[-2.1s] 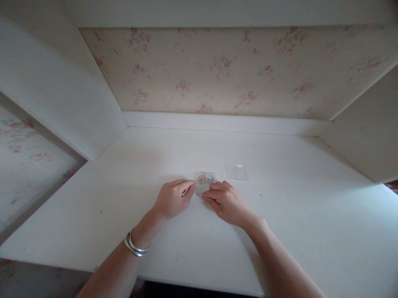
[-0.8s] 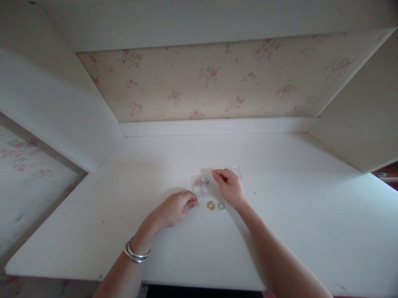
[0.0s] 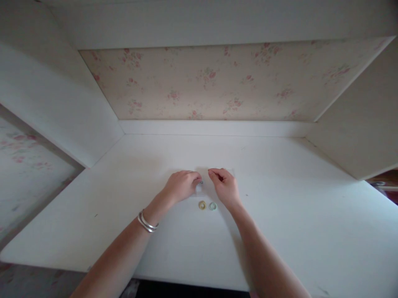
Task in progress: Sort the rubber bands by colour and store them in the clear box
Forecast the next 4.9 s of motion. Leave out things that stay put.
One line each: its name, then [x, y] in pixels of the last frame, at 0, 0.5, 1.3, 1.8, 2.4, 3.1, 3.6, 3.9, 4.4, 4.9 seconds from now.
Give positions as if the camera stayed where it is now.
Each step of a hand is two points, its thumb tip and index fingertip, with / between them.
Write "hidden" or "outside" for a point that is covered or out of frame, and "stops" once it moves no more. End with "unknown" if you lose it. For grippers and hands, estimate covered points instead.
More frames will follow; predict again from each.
yellow rubber band: hidden hidden [204, 205] [203, 203] [193, 192] hidden hidden hidden hidden hidden
yellow rubber band: hidden hidden hidden hidden [197, 209] [194, 189] [192, 190] hidden hidden hidden
yellow rubber band: hidden hidden hidden hidden hidden [195, 207] [198, 206] [200, 205] [196, 203] [193, 190]
left hand: [200, 180]/[201, 183] [199, 208]/[201, 211] [202, 210]/[203, 210] [198, 208]/[200, 210] [189, 192]/[190, 192] [190, 201]/[192, 201] [197, 210]/[198, 212] [197, 210]/[197, 212] [194, 203]/[195, 203] [189, 192]/[190, 192]
right hand: [212, 172]/[207, 173] [210, 173]/[207, 174] [205, 177]/[203, 178] [215, 197]/[215, 205] [206, 208]/[199, 212] [198, 189]/[194, 191] [196, 188]/[193, 190] [202, 181]/[199, 185] [204, 183]/[201, 187] [204, 207]/[206, 212]

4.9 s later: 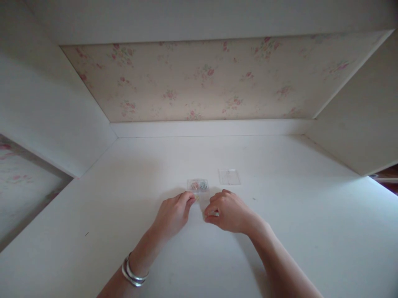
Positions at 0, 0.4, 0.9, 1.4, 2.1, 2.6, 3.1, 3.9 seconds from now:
yellow rubber band: [205, 218] [202, 213] [196, 196] hidden hidden hidden hidden hidden
yellow rubber band: hidden hidden [206, 215] [205, 217] [197, 197] hidden hidden hidden
left hand: [192, 200]/[193, 200] [192, 200]/[193, 198] [203, 218]/[206, 217] [200, 218]/[202, 221] [193, 198]/[193, 196] [213, 219]/[214, 220] [219, 219]/[219, 221] [220, 217]/[222, 219]
right hand: [210, 216]/[212, 222] [208, 213]/[210, 221] [201, 195]/[199, 199] [218, 193]/[216, 196] [221, 201]/[218, 206] [215, 188]/[210, 188] [219, 187]/[213, 188] [222, 186]/[215, 188]

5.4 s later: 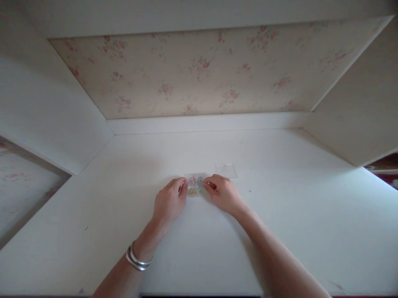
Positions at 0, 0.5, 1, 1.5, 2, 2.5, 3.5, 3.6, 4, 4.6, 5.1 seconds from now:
clear plastic lid: [226, 171] [224, 172] [224, 160] [203, 175] [201, 181] [195, 182] stops
left hand: [186, 184]/[187, 181] [186, 183]/[188, 177] [187, 185]/[189, 178] [201, 195]/[190, 172] [195, 189]/[194, 179] [187, 181]/[186, 173] [190, 187]/[191, 181] [190, 187]/[192, 181] [190, 187]/[193, 183] [190, 187]/[192, 182] [190, 188]/[190, 177]
right hand: [208, 183]/[204, 186] [219, 178]/[222, 171] [236, 163]/[232, 162] [216, 170]/[214, 167] [214, 173]/[208, 173] [199, 196]/[202, 170] [202, 196]/[202, 175] stops

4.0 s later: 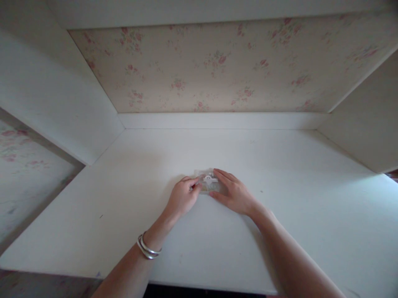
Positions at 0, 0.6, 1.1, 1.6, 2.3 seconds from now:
clear plastic lid: [208, 180] [208, 179] [209, 179] [208, 181] [213, 174]
clear compartment box: [208, 185] [208, 184] [209, 184] [208, 186] [213, 179]
right hand: [213, 193]/[212, 172] [213, 193]/[211, 172] [212, 193]/[211, 172] [212, 194]/[211, 173] [220, 186]/[219, 169]

